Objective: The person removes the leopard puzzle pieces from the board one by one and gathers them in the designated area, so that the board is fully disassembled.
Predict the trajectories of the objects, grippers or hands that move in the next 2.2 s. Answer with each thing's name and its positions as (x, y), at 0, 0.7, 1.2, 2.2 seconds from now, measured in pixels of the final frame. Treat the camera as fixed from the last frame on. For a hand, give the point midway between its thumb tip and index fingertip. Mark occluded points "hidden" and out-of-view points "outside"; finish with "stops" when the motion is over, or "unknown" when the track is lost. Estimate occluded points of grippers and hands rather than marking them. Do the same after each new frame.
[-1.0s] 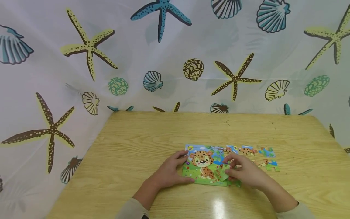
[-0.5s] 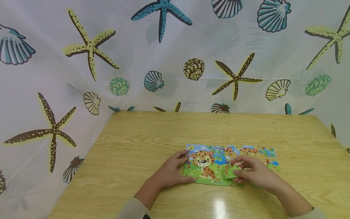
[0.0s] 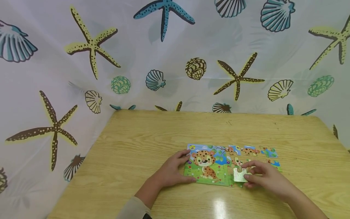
green corner puzzle piece: (241, 175) (260, 179) (273, 182) (280, 182)
right hand: (227, 165) (244, 167) (255, 171) (259, 171)

